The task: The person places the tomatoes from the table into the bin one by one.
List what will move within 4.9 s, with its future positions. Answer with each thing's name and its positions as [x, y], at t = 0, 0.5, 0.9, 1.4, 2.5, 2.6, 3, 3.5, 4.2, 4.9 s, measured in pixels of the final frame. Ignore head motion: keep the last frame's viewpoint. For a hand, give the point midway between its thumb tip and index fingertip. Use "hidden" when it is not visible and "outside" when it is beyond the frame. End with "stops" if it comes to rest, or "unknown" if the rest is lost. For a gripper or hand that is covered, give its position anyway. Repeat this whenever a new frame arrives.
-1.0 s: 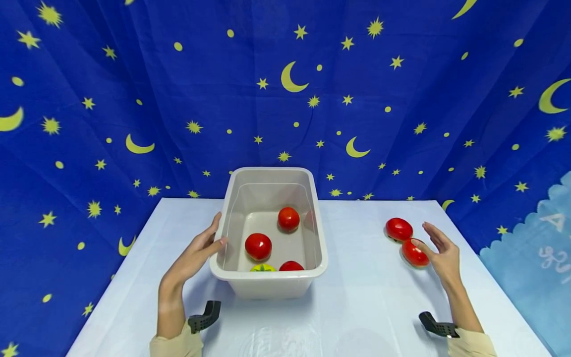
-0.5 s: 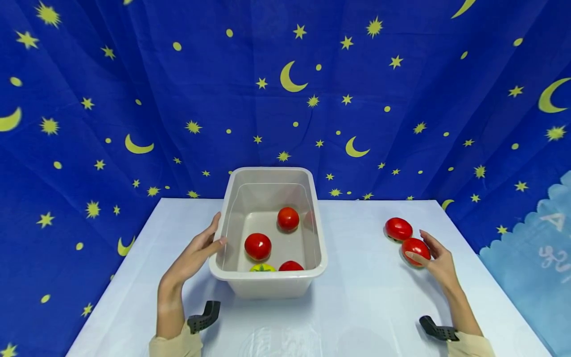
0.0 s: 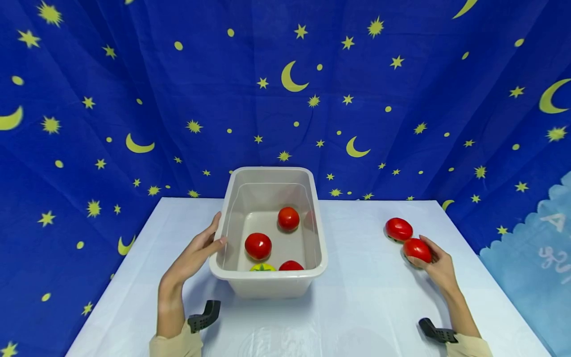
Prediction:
red tomato: [418, 252] [416, 250] [409, 242] [382, 228] [342, 201] [341, 200] [329, 197] [309, 198] [299, 200] [279, 251]
right hand: [414, 245] [414, 243] [407, 235] [381, 224] [342, 198] [340, 197] [328, 194] [308, 196] [296, 198] [306, 198]

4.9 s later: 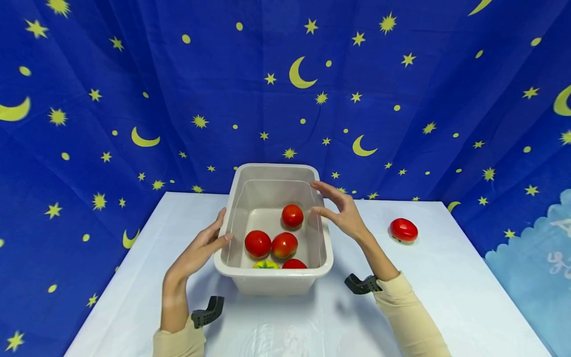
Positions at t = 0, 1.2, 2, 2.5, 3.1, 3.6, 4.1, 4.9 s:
red tomato: [403, 230] [403, 230] [403, 230] [404, 230] [409, 228] [399, 218] [358, 194] [304, 196]
right hand: [312, 196] [360, 198] [393, 199] [397, 211] [407, 226] [399, 213] [359, 191] [304, 192]

